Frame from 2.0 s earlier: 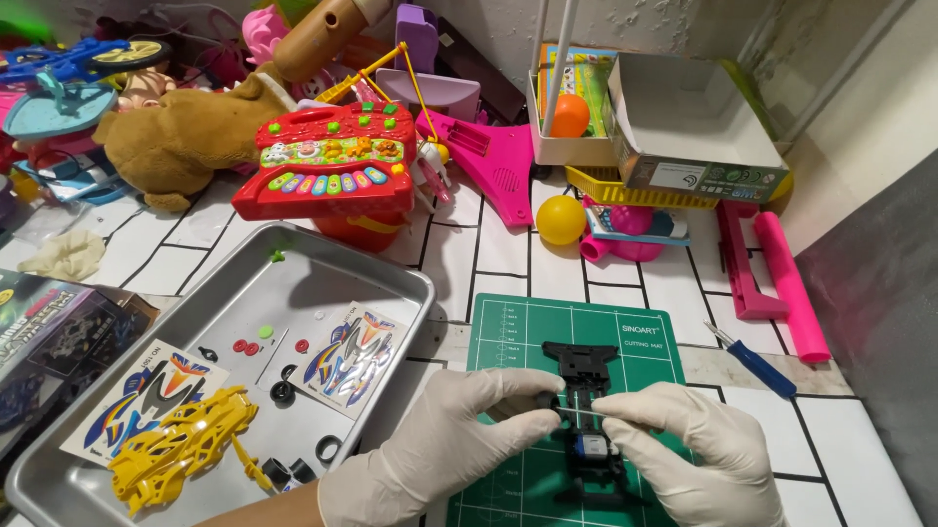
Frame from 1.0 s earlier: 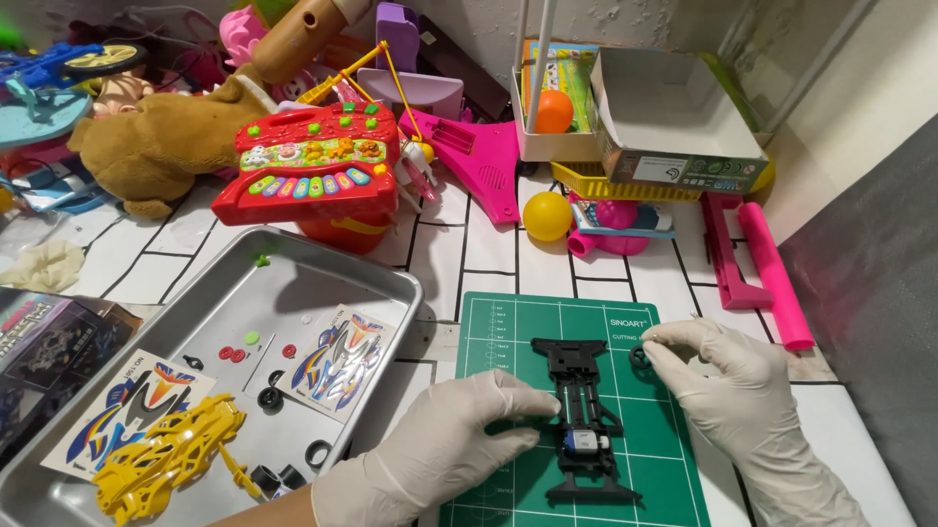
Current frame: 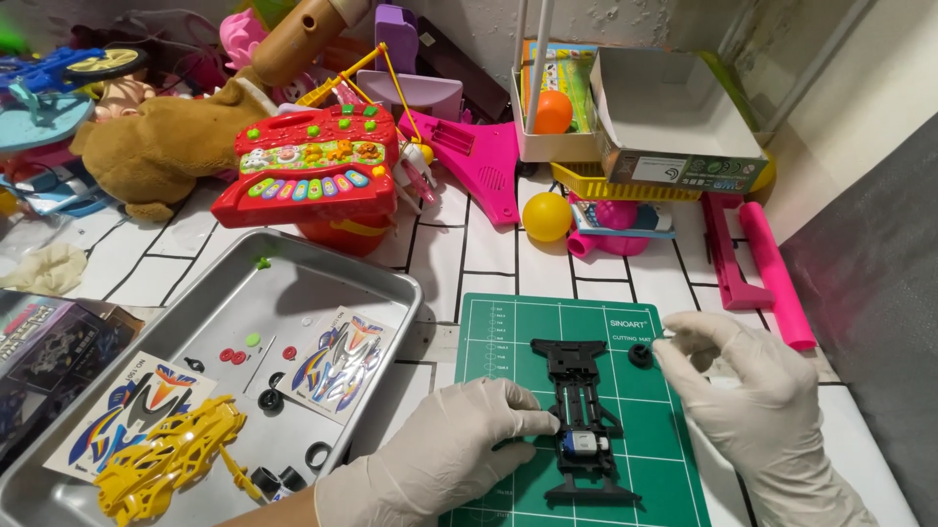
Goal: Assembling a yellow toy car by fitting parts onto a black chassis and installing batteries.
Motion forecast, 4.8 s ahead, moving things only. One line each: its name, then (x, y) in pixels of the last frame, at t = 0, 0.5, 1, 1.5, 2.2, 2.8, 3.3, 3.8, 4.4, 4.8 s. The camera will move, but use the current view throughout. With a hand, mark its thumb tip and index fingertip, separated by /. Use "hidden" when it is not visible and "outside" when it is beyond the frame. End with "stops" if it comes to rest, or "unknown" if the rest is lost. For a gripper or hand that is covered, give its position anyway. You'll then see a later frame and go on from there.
colorful sticker sheet: (339, 363) (339, 363) (339, 363) (345, 364) (304, 313) (297, 320) stops
black wheel hub: (277, 379) (277, 379) (277, 379) (277, 379) (277, 379) (278, 382) (278, 386) (278, 387) (265, 375) (224, 355)
left hand: (528, 454)/(556, 427) (530, 451)/(552, 420) (535, 435)/(548, 405) (345, 355)/(339, 305) (269, 311)/(286, 269) (289, 406)/(281, 377) (264, 410)/(288, 385) (274, 409)/(285, 388) (277, 393)/(272, 380) (230, 374)/(249, 352)
right hand: (664, 340)/(673, 316) (628, 444)/(613, 415) (625, 434)/(628, 428) (616, 404)/(618, 395) (606, 408)/(600, 389) (607, 404)/(600, 390) (613, 391)/(607, 386) (713, 326)/(704, 321) (700, 331)/(691, 318) (696, 338)/(685, 320)

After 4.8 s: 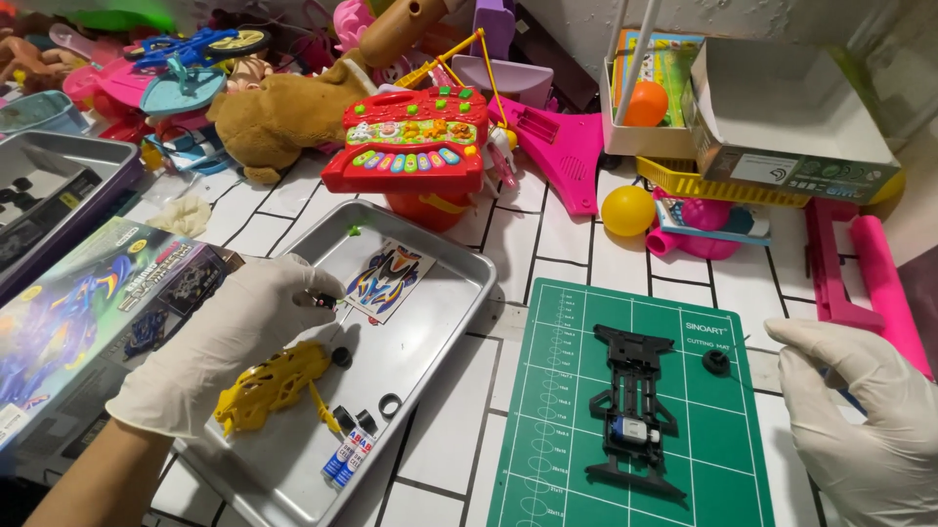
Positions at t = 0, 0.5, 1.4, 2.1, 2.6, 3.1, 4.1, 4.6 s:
black wheel hub: (322, 300) (322, 308) hidden (595, 402) (603, 390) (599, 379) (607, 395) (607, 396)
thin metal axle rod: (339, 300) hidden hidden (622, 415) (662, 403) (642, 394) (620, 406) (620, 407)
left hand: (326, 317)/(342, 301) (347, 324)/(341, 329) (332, 326)/(326, 321) (616, 420)/(615, 419) (607, 417)/(632, 362) (594, 376)/(618, 373) (602, 408)/(617, 384) (603, 409)/(618, 384)
right hand: (789, 345)/(779, 324) (781, 342)/(770, 326) (767, 351)/(762, 335) (633, 424)/(625, 414) (679, 398)/(670, 400) (677, 403)/(651, 398) (637, 422)/(626, 402) (638, 425)/(628, 403)

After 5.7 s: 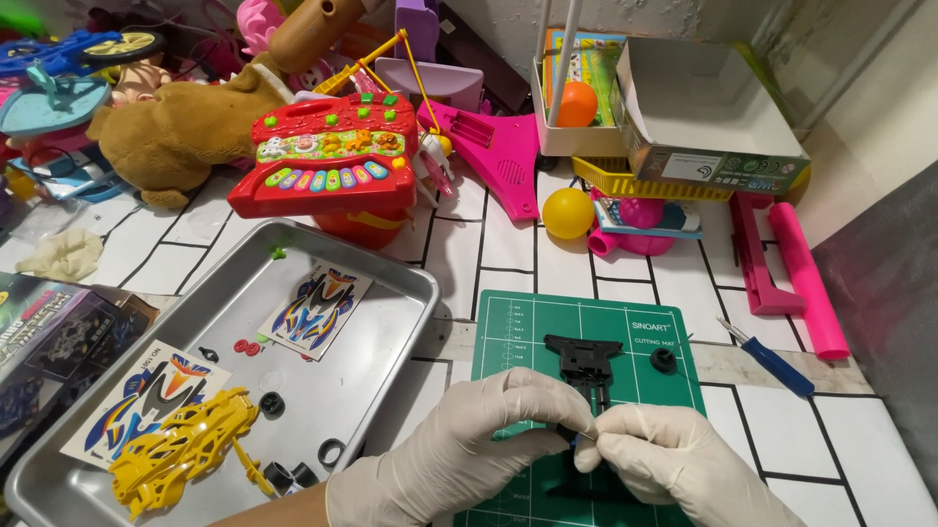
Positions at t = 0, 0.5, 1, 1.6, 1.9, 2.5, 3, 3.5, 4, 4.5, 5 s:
left hand: (572, 441)/(586, 425) (567, 442)/(577, 405) (560, 441)/(573, 407) (571, 454)/(581, 442) (568, 446)/(578, 411) (567, 442)/(580, 401) (560, 446)/(586, 421) (566, 450)/(584, 451) (580, 426)/(568, 457) (576, 441)/(582, 401) (571, 467)/(586, 420)
right hand: (602, 433)/(580, 463) (593, 454)/(583, 426) (597, 440)/(584, 413) (603, 439)/(579, 460) (585, 456)/(582, 431) (591, 441)/(589, 425) (598, 439)/(578, 472) (601, 448)/(589, 447) (592, 441)/(586, 412) (599, 438)/(586, 417) (598, 462)/(591, 453)

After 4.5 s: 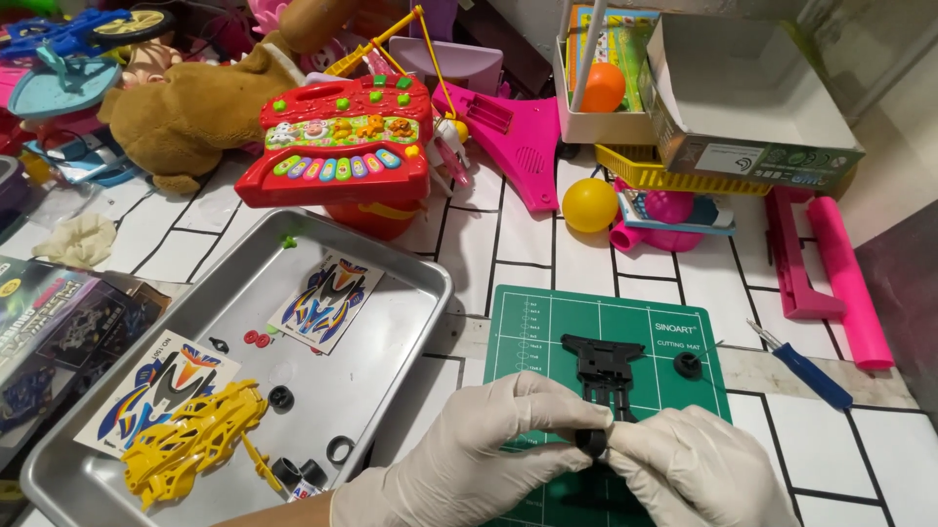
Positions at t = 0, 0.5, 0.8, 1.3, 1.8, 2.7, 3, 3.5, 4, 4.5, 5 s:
black wheel hub: (592, 441) (592, 457) (586, 458) (588, 447) (592, 467) (587, 463) (588, 465) (590, 466) (590, 472) (592, 459) (588, 464)
left hand: (592, 459)/(600, 418) (585, 485)/(603, 437) (582, 482)/(590, 438) (584, 471)/(593, 419) (594, 477)/(607, 435) (593, 493)/(590, 450) (590, 498)/(594, 445) (589, 496)/(608, 448) (595, 505)/(614, 461) (593, 489)/(599, 438) (593, 499)/(593, 439)
right hand: (616, 453)/(602, 431) (614, 476)/(606, 465) (612, 450)/(615, 467) (612, 461)/(610, 435) (615, 481)/(632, 499) (623, 460)/(618, 470) (603, 474)/(617, 473) (607, 479)/(605, 476) (602, 471)/(620, 490) (607, 476)/(604, 463) (606, 464)/(607, 449)

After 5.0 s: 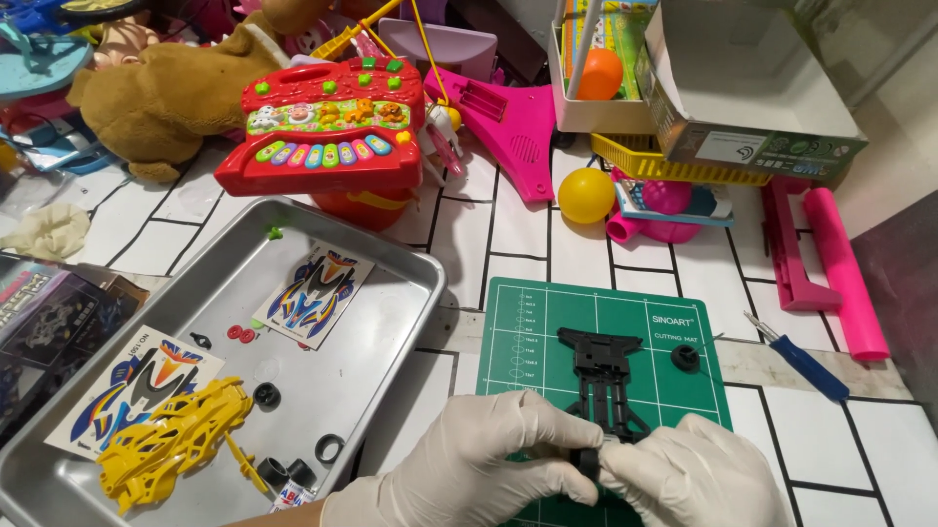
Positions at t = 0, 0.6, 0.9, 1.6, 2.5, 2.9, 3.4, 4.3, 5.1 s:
black wheel hub: (586, 461) (587, 454) (580, 445) (614, 417) (598, 444) (601, 434) (595, 451) (590, 472) (592, 469)
black rubber tire ring: (328, 448) (328, 448) (328, 448) hidden (484, 435) (577, 426) (587, 449) (585, 471) (589, 468)
left hand: (592, 499)/(591, 436) (602, 487)/(601, 437) (594, 461)/(596, 430) (525, 414)/(534, 375) (485, 462)/(518, 428) (568, 438)/(588, 416) (575, 468)/(593, 426) (575, 491)/(609, 445) (580, 494)/(602, 440)
right hand: (604, 461)/(605, 445) (605, 471)/(607, 451) (597, 458)/(601, 447) (627, 445)/(610, 399) (614, 456)/(611, 427) (618, 442)/(610, 418) (607, 457)/(604, 438) (604, 460)/(616, 468) (610, 457)/(630, 471)

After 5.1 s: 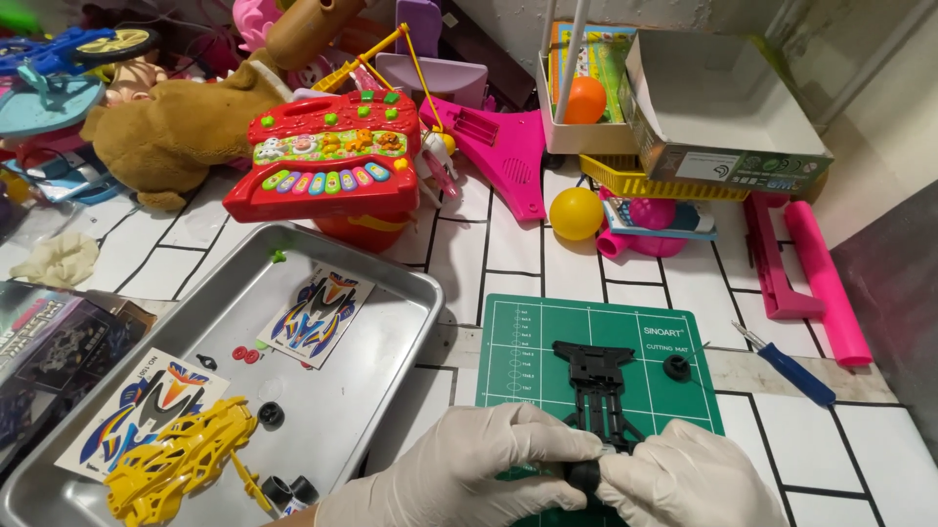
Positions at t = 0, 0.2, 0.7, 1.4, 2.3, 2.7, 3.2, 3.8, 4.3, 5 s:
right hand: (604, 465)/(624, 479) (612, 458)/(628, 484) (606, 461)/(615, 464) (605, 460)/(610, 468) (605, 465)/(620, 495) (606, 472)/(626, 500) (606, 471)/(635, 509) (603, 463)/(628, 496) (601, 460)/(613, 477) (603, 474)/(606, 468)

